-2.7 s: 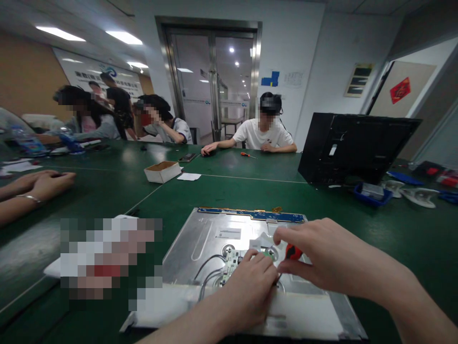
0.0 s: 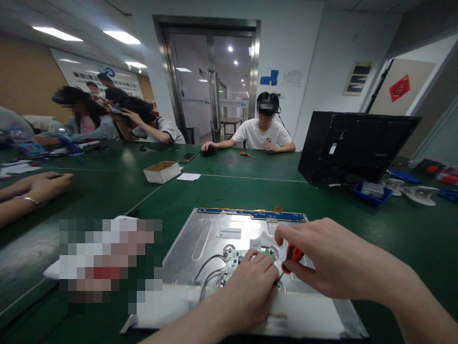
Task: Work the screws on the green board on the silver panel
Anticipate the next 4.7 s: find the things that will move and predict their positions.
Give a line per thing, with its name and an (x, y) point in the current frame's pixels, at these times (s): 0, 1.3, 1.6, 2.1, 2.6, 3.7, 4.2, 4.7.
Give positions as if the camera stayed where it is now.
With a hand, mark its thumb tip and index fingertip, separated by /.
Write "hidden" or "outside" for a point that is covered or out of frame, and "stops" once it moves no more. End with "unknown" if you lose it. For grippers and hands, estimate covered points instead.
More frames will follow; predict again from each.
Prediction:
right hand: (293, 262)/(288, 258) (284, 261)/(285, 255) (290, 263)/(287, 259) (289, 264)/(284, 259) (285, 261)/(285, 256) (288, 255)/(282, 249) (292, 261)/(281, 252) (285, 259)/(283, 256)

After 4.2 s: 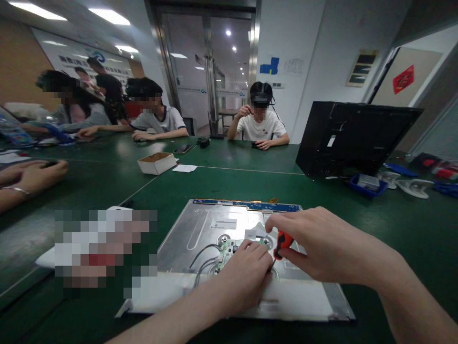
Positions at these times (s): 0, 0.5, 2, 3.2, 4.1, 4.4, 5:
right hand: (284, 250)/(273, 242) (277, 248)/(275, 246) (278, 251)/(281, 246) (275, 252)/(278, 248) (278, 251)/(276, 246) (277, 248)/(275, 245) (284, 255)/(274, 251)

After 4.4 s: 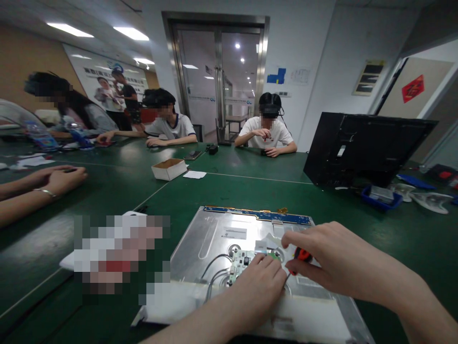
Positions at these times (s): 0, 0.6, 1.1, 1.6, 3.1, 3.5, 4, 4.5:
right hand: (293, 262)/(291, 259) (301, 271)/(291, 266) (298, 271)/(292, 265) (292, 268)/(288, 262) (300, 265)/(297, 264) stops

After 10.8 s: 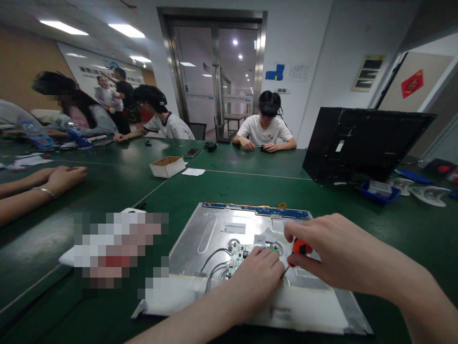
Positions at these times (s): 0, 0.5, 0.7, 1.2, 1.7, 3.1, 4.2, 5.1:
red and black screwdriver: (298, 250) (298, 250) (298, 254) (300, 248) (309, 244) (298, 251) (305, 245) (308, 244)
right hand: (297, 256)/(297, 254) (298, 258)/(299, 253) (304, 260)/(298, 259) (298, 254)/(293, 247) (309, 249)/(304, 242) (293, 256)/(296, 252) (303, 251)/(299, 248) (304, 251)/(299, 245)

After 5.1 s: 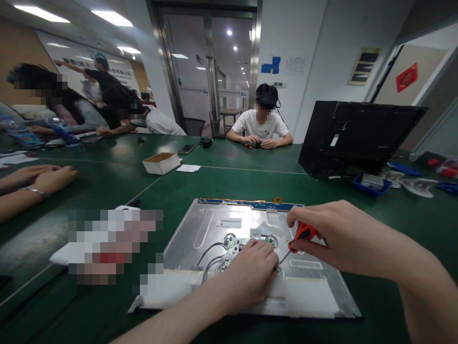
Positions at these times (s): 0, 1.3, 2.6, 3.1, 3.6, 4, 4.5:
red and black screwdriver: (301, 235) (296, 263) (356, 240) (365, 233) (374, 226) (370, 234) (410, 253)
silver panel with green circuit board: (248, 253) (248, 255) (325, 246) (343, 245) (359, 244) (371, 245) (381, 243)
left hand: (272, 274)/(276, 273) (186, 282)/(194, 252) (300, 296)/(285, 252) (330, 294)/(307, 250) (355, 289)/(329, 248) (379, 291)/(344, 247) (383, 282)/(357, 244)
right hand: (297, 242)/(292, 236) (287, 257)/(285, 260) (347, 237)/(344, 240) unknown

